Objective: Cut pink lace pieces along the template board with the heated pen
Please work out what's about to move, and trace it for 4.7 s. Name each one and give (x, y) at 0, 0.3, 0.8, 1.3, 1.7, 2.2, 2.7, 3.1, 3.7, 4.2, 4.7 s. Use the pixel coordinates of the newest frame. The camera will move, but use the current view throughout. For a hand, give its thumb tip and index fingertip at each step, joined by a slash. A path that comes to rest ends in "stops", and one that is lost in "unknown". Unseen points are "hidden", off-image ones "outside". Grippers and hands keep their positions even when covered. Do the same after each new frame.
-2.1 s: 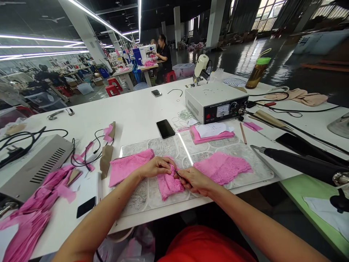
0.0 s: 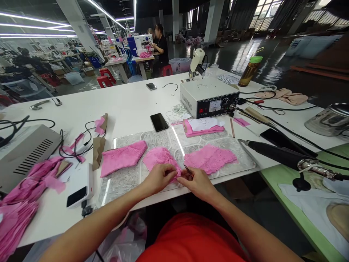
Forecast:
thread snips: (188, 170) (186, 168) (185, 168) (183, 168) (184, 167) (181, 162) (180, 161) (179, 176) (179, 176) (179, 175) (189, 163)
left hand: (175, 172)/(177, 176) (176, 173)/(173, 178) (174, 171)/(176, 174) (176, 174)/(173, 176) (173, 170)/(172, 176) (176, 172)/(172, 173) (176, 170)/(171, 171) (176, 170)/(171, 170) (176, 170)/(171, 172) (175, 170)/(171, 173) (179, 177)/(176, 174)
right hand: (178, 178)/(181, 178) (180, 174)/(180, 175) (179, 173)/(180, 176) (178, 173)/(179, 176) (179, 169)/(179, 172) (177, 167)/(180, 167) (177, 168)/(179, 164) (179, 171)/(176, 181) (175, 170)/(176, 180) (174, 169)/(175, 178) (183, 157)/(185, 165)

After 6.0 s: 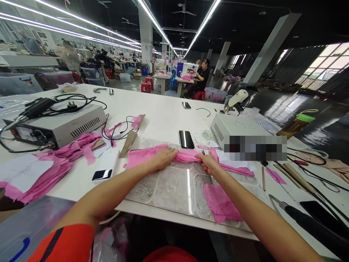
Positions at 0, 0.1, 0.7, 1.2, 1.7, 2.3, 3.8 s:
thread snips: (203, 153) (201, 152) (201, 160) (184, 156) (152, 148) (161, 145) (202, 198)
stack of pink lace pieces: (186, 156) (184, 154) (184, 156) (174, 156) (183, 155) stops
stack of pink lace pieces: hidden hidden hidden hidden hidden (150, 163) (183, 176)
plain pink fabric stack: (142, 156) (142, 156) (142, 156) (151, 157) (149, 161) (151, 150) (151, 163)
left hand: (173, 154)/(176, 155) (172, 154)/(175, 155) (167, 161)/(173, 161) (146, 155)/(145, 150) (142, 157)/(144, 153) (143, 157)/(142, 155) (187, 187)/(187, 188)
right hand: (195, 154)/(195, 156) (194, 154)/(194, 158) (194, 160)/(198, 167) (177, 158)/(176, 159) (152, 151)/(147, 148) (160, 150)/(158, 150) (201, 190)/(196, 196)

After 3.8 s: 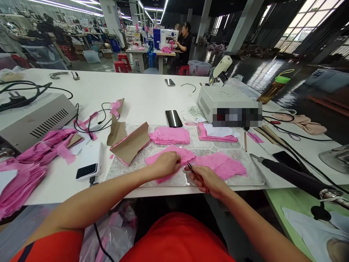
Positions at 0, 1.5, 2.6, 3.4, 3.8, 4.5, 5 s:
thread snips: (193, 171) (183, 154) (183, 152) (184, 147) (185, 150) (182, 152) (178, 160)
stack of pink lace pieces: (173, 156) (168, 164) (169, 161) (163, 162) stops
left hand: (178, 164)/(178, 165) (174, 159)/(171, 164) (173, 155)/(170, 160) (171, 155)/(167, 157) (172, 154)/(167, 157) (170, 155)/(167, 158) (170, 157)/(168, 158)
right hand: (191, 164)/(187, 170) (177, 160)/(185, 162) (179, 158)/(178, 158) (174, 153)/(179, 147) (182, 149)/(180, 156) (174, 153)/(177, 157) (177, 156)/(174, 166)

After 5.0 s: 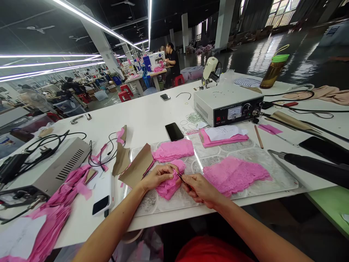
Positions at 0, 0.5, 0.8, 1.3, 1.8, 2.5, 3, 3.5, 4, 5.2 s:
thread snips: (182, 179) (182, 180) (182, 180) (182, 180) (182, 180) (184, 180) (193, 162) (204, 161) (198, 202) (191, 199)
stack of pink lace pieces: (170, 183) (170, 183) (171, 183) (171, 183) (170, 183) (171, 183) (178, 179) (179, 181) (181, 181) (181, 178)
left hand: (174, 176)/(173, 177) (175, 177)/(175, 178) (176, 177)/(176, 179) (176, 177)/(176, 178) (176, 177)/(176, 179) (177, 176)/(177, 179) (178, 199)/(176, 186) (178, 209)/(180, 202) (178, 206)/(178, 206) (177, 199)/(180, 203)
right hand: (179, 175)/(180, 186) (178, 176)/(184, 189) (178, 176)/(181, 187) (178, 177)/(180, 186) (179, 177)/(179, 186) (182, 176)/(182, 184) (187, 167)/(192, 167) (200, 164)/(198, 161) (189, 209)/(190, 214) (179, 203)/(184, 210)

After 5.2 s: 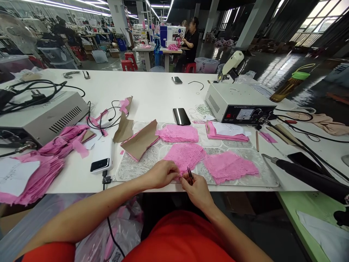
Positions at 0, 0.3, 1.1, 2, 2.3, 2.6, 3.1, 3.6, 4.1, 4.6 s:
thread snips: (190, 175) (191, 175) (191, 169) (191, 164) (191, 164) (188, 173) (182, 178) (183, 179) stops
left hand: (177, 174)/(178, 178) (179, 178)/(178, 177) (180, 171)/(174, 174) (183, 167)/(175, 170) (182, 166)/(175, 170) (183, 167)/(176, 170) (183, 168)/(177, 172) stops
right hand: (179, 177)/(181, 183) (181, 177)/(182, 183) (181, 171)/(181, 175) (180, 167)/(184, 169) (180, 166)/(185, 169) (188, 167)/(180, 175) (180, 173)/(174, 179) stops

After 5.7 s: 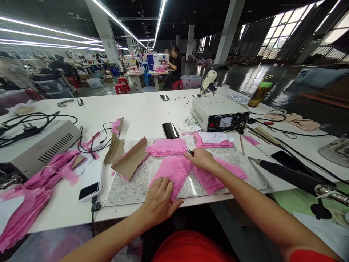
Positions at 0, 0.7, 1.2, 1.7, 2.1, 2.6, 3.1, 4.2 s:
thread snips: (191, 153) (186, 158) (188, 138) (156, 127) (151, 142) (154, 149) (153, 140) (137, 154)
stack of pink lace pieces: (173, 172) (171, 174) (175, 159) (174, 139) (166, 149) (160, 156) stops
left hand: (181, 200)/(174, 187) (167, 195)/(172, 192) (165, 182)/(165, 182) unknown
right hand: (184, 154)/(193, 159) (187, 166)/(190, 164) (184, 146)/(184, 145) (160, 133)/(160, 132) (155, 148)/(154, 147) (152, 152)/(152, 154) (147, 145)/(146, 145) (139, 157)/(134, 156)

